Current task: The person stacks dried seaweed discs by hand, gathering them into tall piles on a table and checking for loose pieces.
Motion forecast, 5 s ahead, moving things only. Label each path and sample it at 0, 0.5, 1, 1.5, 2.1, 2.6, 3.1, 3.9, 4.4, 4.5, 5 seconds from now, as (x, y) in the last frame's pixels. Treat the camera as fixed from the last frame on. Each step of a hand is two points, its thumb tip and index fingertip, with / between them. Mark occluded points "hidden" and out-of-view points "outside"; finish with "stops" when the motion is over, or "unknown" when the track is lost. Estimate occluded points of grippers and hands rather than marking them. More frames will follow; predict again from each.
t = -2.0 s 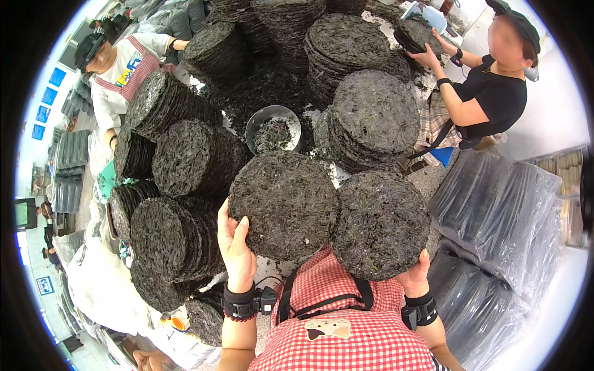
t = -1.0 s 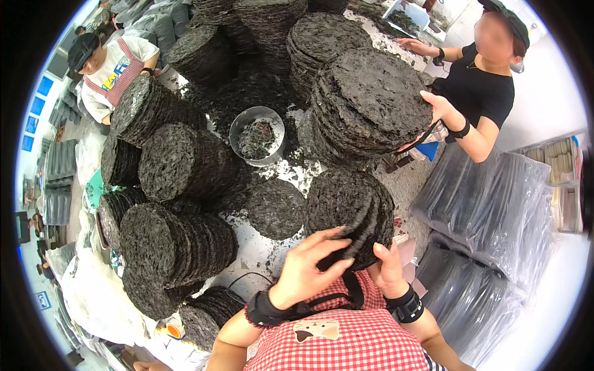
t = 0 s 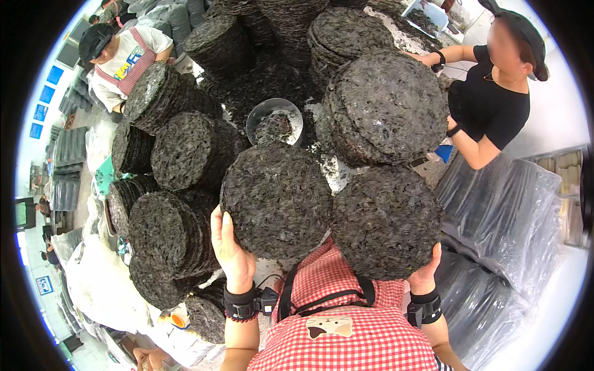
small stack of dried seaweed discs: (276, 201) (295, 204) (295, 204) (335, 212) (262, 203) (265, 203) (345, 202) (345, 206) (271, 202) stops
dried seaweed discs: (386, 223) (378, 224) (372, 230) (369, 223) (368, 214) (370, 211) (383, 209) (379, 212) (382, 207) stops
left hand: (225, 218)/(223, 200) (279, 234)/(283, 213) (293, 246)/(305, 222) (352, 268)/(350, 239) (218, 230)/(213, 212) (244, 239)/(234, 222) (364, 255)/(368, 236) (333, 252)/(330, 228) (231, 232)/(223, 202) (231, 232)/(229, 206) (231, 234)/(232, 209)
right hand: (438, 245)/(417, 224) (422, 254)/(402, 229) (406, 260)/(397, 229) (371, 251)/(372, 217) (422, 226)/(403, 211) (416, 230)/(399, 212) (385, 244)/(383, 210) (385, 241)/(386, 206) (434, 221)/(412, 204) stops

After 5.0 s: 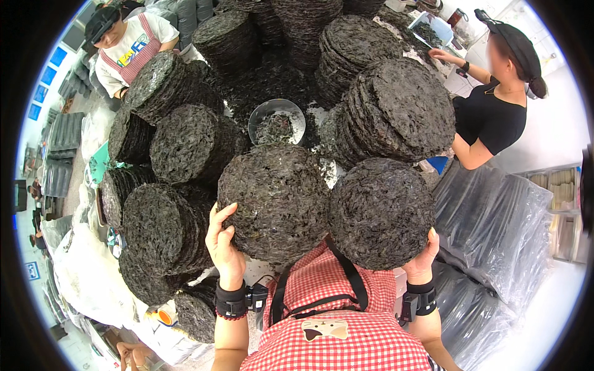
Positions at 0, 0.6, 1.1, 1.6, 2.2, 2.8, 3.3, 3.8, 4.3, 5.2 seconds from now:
small stack of dried seaweed discs: (273, 203) (298, 199) (349, 203) (345, 202) (273, 200) (271, 200) (271, 199) (262, 196) (345, 206) (263, 201)
dried seaweed discs: (381, 213) (386, 214) (390, 216) (382, 218) (383, 215) (384, 216) (383, 216) (379, 216) (386, 225) (380, 214)
left hand: (231, 232)/(233, 206) (294, 240)/(298, 218) (381, 267)/(371, 232) (331, 251)/(327, 231) (215, 227)/(222, 214) (215, 226)/(221, 215) (218, 229)/(224, 215) (225, 235)/(224, 218) (361, 263)/(357, 240) (211, 232)/(223, 218)

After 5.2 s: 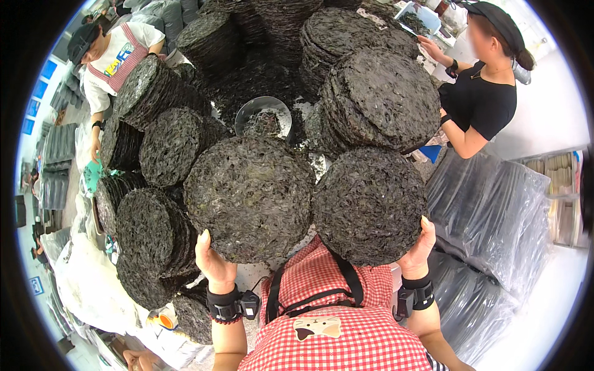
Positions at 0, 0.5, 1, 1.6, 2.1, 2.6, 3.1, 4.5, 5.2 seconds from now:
small stack of dried seaweed discs: (249, 199) (251, 200) (274, 193) (332, 196) (265, 204) (261, 206) (262, 207) (278, 198) (278, 198)
dried seaweed discs: (369, 206) (370, 206) (364, 204) (369, 214) (382, 205) (381, 205) (376, 206) (372, 207) (372, 201)
left hand: (199, 233)/(211, 218) (205, 234)/(212, 216) (284, 248)/(268, 231) (358, 265)/(338, 235) (219, 234)/(225, 213) (213, 239)/(218, 217) (224, 248)/(222, 218) (273, 218)/(273, 216) (389, 254)/(393, 249)
right hand: (424, 218)/(407, 203) (427, 216)/(408, 202) (402, 229)/(393, 205) (375, 260)/(373, 207) (428, 217)/(414, 204) (428, 215)/(413, 202) (425, 216)/(411, 206) (419, 215)/(408, 207) (416, 214)/(401, 207)

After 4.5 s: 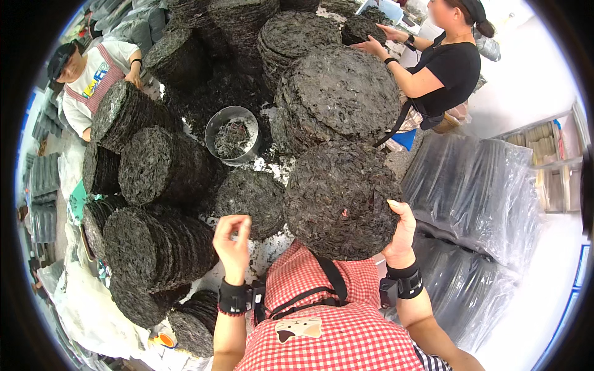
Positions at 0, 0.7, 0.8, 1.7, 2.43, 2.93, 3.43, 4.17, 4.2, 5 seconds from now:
small stack of dried seaweed discs: (250, 204) (250, 204) (250, 204) (250, 204) (250, 204) (256, 206) (257, 211) (321, 134) (318, 141) hidden
dried seaweed discs: (343, 200) (340, 194) (339, 194) (338, 200) (323, 211) (255, 202) (256, 209) (324, 129) (320, 137) hidden
tall stack of dried seaweed discs: (336, 100) (336, 100) (336, 100) (336, 100) (336, 100) (336, 100) (336, 100) (324, 106) (325, 108) (246, 210)
left hand: (248, 223)/(248, 221) (365, 245)/(367, 239) (361, 242)/(363, 238) (235, 139)/(233, 137) (296, 234)/(283, 205) (239, 220)/(221, 219) (248, 219)/(241, 213) (314, 155)/(284, 142) (309, 162)/(280, 149) (241, 299)/(240, 290)
right hand: (391, 202)/(379, 196) (387, 202)/(371, 196) (387, 201)/(370, 195) (386, 201)/(375, 198) (380, 196)/(365, 184) (345, 193)/(335, 184) (281, 201)/(288, 186) (352, 112)/(348, 114) (349, 110)/(345, 114) (305, 124)/(302, 135)

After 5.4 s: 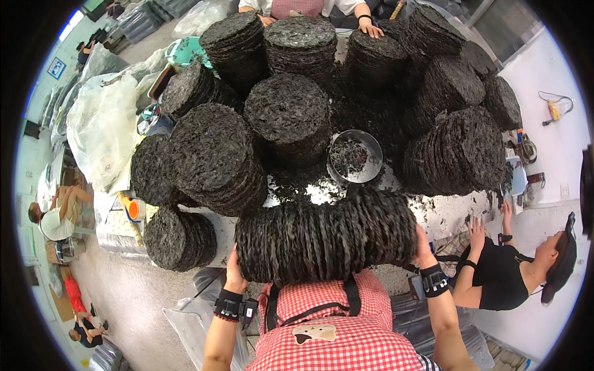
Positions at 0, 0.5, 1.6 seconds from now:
tall stack of dried seaweed discs: (325, 237) (345, 245) (389, 235)
left hand: (234, 248)/(247, 241) (255, 246)/(267, 242) (232, 249)/(239, 244)
right hand: (412, 223)/(400, 217) (408, 221)/(396, 222) (410, 203)/(402, 205)

